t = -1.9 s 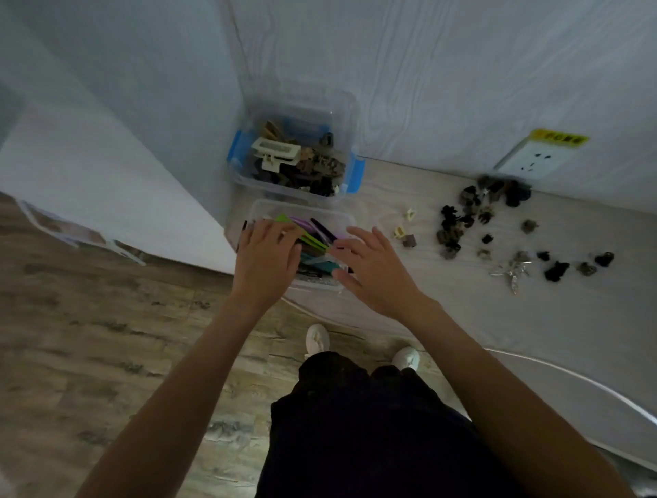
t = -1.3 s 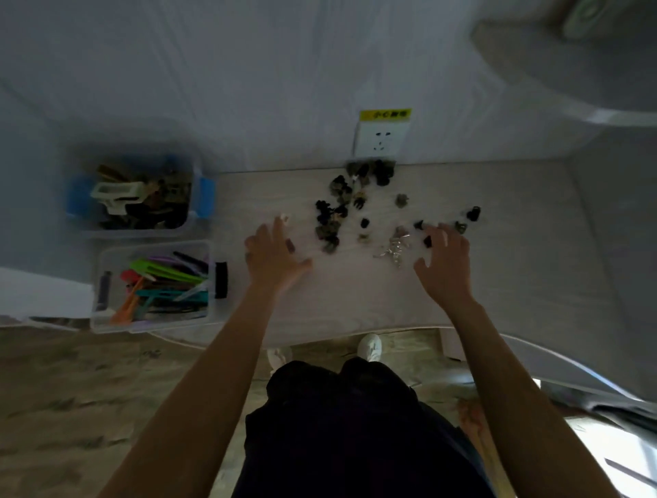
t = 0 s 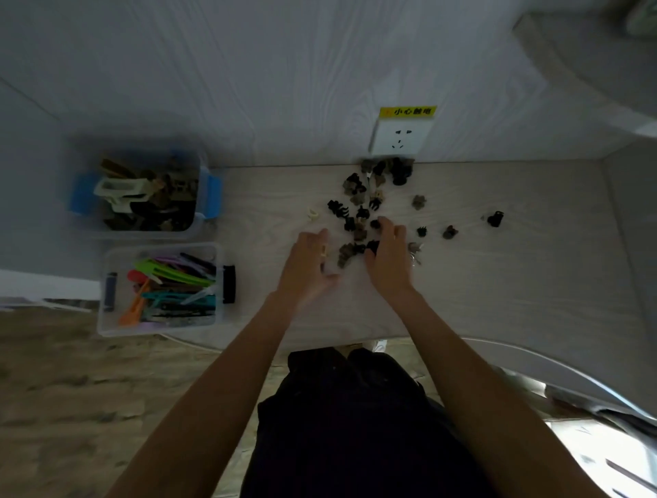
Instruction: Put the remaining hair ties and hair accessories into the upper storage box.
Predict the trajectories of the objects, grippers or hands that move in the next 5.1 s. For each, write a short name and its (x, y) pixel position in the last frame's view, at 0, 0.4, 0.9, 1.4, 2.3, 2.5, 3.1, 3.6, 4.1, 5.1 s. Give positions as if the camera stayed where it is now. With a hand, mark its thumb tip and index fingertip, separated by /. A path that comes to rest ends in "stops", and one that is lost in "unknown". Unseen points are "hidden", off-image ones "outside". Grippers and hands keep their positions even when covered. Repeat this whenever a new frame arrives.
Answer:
bunch of small black, brown and cream claw clips: (354, 246) (351, 242) (255, 212) (171, 192) hidden hidden hidden hidden hidden hidden
bunch of small dark claw clips: (351, 208) (351, 208) (351, 208) (351, 208) (351, 208) (356, 213) (388, 210) (374, 215) (343, 216) (119, 188)
left hand: (342, 276)/(325, 230) (350, 258)/(344, 223) (259, 229)/(253, 188) (178, 210)/(164, 176) (343, 241)/(322, 192) (363, 242)/(341, 193) (381, 230)/(368, 188) (374, 224)/(375, 197) (341, 223)/(340, 205) (98, 211)/(103, 196)
right hand: (372, 249)/(379, 221) (351, 255)/(361, 228) (266, 221)/(270, 198) (171, 173)/(173, 150) (443, 246)/(455, 219) (468, 241)/(494, 205) (401, 229)/(401, 185) (367, 227)/(380, 207) (344, 223)/(350, 213) (143, 169)/(125, 151)

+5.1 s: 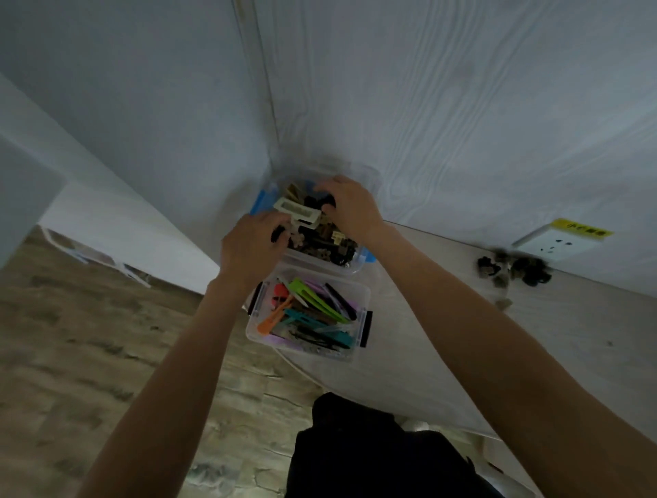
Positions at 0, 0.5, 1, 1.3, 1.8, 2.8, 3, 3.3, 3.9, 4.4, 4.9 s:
handful of small black and brown claw clips: (489, 267) (489, 267) (489, 267) (495, 263) (497, 273) (472, 276) (463, 278) (393, 249) (335, 227) hidden hidden
handful of small black and grey claw clips: (533, 271) (533, 271) (533, 271) (533, 271) (522, 277) (547, 295) (551, 300) (462, 265) (361, 223) hidden hidden
few small black and grey claw clips: hidden hidden hidden hidden hidden hidden hidden (543, 289) (543, 289) (543, 289) (517, 280)
silver ornamental hair clip: (532, 364) (532, 364) (533, 352) (538, 340) stops
left hand: (285, 228)/(289, 216) (443, 270)/(450, 250) (509, 317)/(490, 254) (511, 314)/(508, 260) (502, 297)/(510, 253) (485, 287)/(481, 274) (484, 286)/(477, 276) (417, 256)/(415, 238) (341, 229)/(336, 209) (501, 292)/(507, 250) (503, 295)/(501, 281)
right hand: (327, 204)/(316, 185) (476, 309)/(470, 291) (517, 355)/(527, 334) (546, 304)/(557, 275) (515, 288)/(523, 263) (546, 299)/(545, 290) (541, 300)/(545, 291) (460, 265)/(462, 255) (373, 230)/(366, 212) (543, 328)/(550, 309) (514, 289)/(509, 265)

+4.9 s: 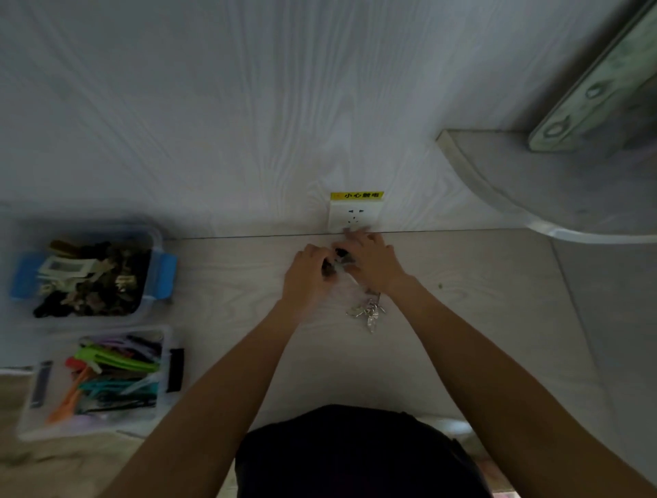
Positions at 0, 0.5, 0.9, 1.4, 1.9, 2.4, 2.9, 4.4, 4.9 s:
few small black and grey claw clips: (328, 267) (331, 278) (322, 285) (132, 292) (86, 280) hidden hidden hidden hidden
few small black and grey claw clips: (345, 256) (381, 276) (396, 285) (223, 278) (107, 269) hidden hidden hidden hidden
silver ornamental hair clip: (370, 310) (370, 310) (370, 310) (370, 310) (370, 310) (370, 310) (362, 332) (101, 278) (104, 279)
long thin pale hair clip: (353, 278) (353, 278) (353, 278) (353, 278) (353, 278) (353, 278) (342, 274) (121, 382) (121, 382)
small grey-brown claw clip: (372, 292) (372, 292) (372, 292) (372, 292) (372, 292) (372, 292) (372, 292) (372, 292) (294, 292)
left hand: (334, 275)/(330, 263) (332, 284)/(335, 274) (324, 293)/(329, 283) (151, 296)/(142, 279) (82, 281)/(77, 263) (306, 283)/(326, 258) (342, 270)/(340, 269) (66, 346)/(73, 330) (153, 304)/(161, 288)
right hand: (345, 265)/(337, 243) (380, 281)/(379, 272) (387, 292)/(390, 280) (220, 293)/(215, 274) (134, 273)/(116, 251) (352, 313)/(363, 290) (352, 333)/(358, 314) (84, 292)/(99, 256) (343, 313)/(345, 291)

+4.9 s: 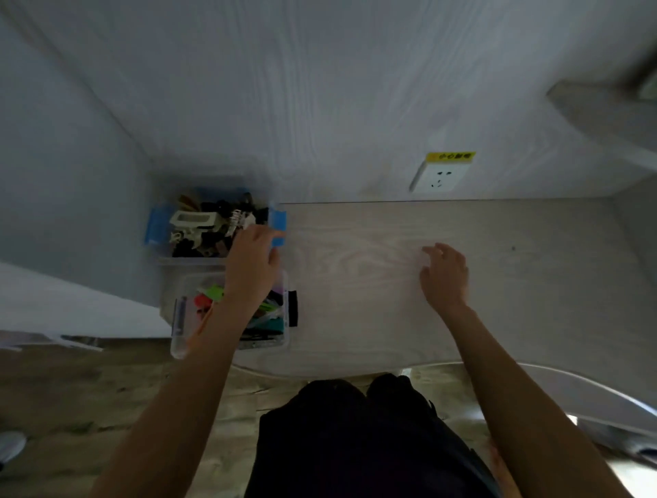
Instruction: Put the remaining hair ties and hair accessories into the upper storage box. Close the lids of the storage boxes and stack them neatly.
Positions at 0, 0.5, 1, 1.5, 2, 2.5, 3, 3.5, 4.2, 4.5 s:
silver ornamental hair clip: (241, 221) (241, 221) (216, 224) (223, 197) (218, 198) (204, 206) (182, 218) stops
small grey-brown claw clip: (386, 247) (308, 238) hidden hidden hidden hidden hidden hidden hidden hidden
clear lid with blue handle: (216, 183) (216, 183) (216, 183) (216, 183) (216, 183) (216, 183) (216, 183) (226, 176) (240, 214) (240, 218)
left hand: (275, 248)/(280, 235) (246, 247)/(238, 235) (195, 239)/(185, 217) (209, 233)/(210, 220) (215, 237)/(212, 217) (217, 236)/(211, 216) (199, 254)/(181, 229) (217, 260)/(173, 224) (189, 237)/(175, 218) (197, 245)/(178, 226)
right hand: (428, 269)/(428, 250) (304, 242)/(303, 232) (225, 233)/(217, 210) (257, 203)/(249, 200) (252, 202)/(250, 199) (249, 225)/(248, 200) (264, 213)/(267, 189) (279, 166)/(269, 157) (271, 244)/(269, 236) (285, 240)/(289, 209)

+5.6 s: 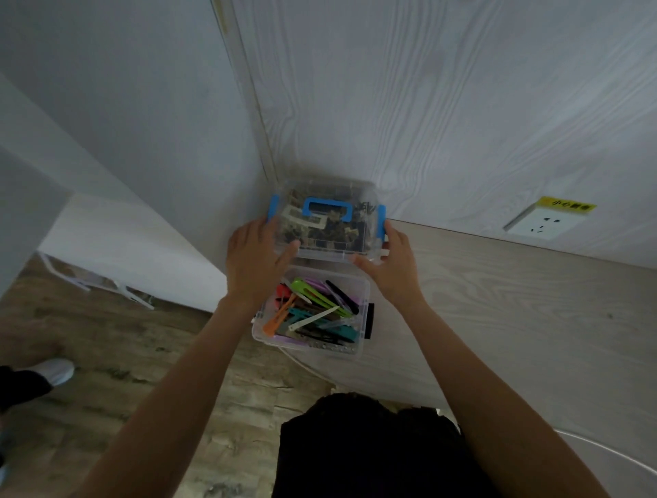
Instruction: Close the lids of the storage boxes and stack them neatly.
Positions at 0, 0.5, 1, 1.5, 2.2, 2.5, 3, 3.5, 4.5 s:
clear lid with blue handle: (327, 214) (340, 235) stops
clear box with black latches holding colorful clips: (312, 311) (314, 310) (290, 302) (326, 302) (367, 330) (368, 327) (371, 326) (372, 327) (334, 212)
clear lid with white bear sticker: hidden hidden (357, 328) (431, 317) (382, 324) (373, 322) (372, 320) (373, 320) (334, 193)
left hand: (292, 239)/(274, 220) (281, 299)/(264, 283) (244, 300)/(234, 283) (282, 292)/(276, 278) (328, 297)/(321, 287) (336, 315)/(322, 289) (337, 318)/(314, 304) (347, 313)/(341, 308) (311, 220)/(280, 183)
right hand: (350, 254)/(386, 222) (346, 310)/(360, 289) (356, 344)/(350, 315) (403, 357)/(426, 316) (369, 375)/(371, 299) (365, 368)/(360, 299) (413, 329)/(419, 323) (418, 340)/(427, 322) (380, 218)/(393, 189)

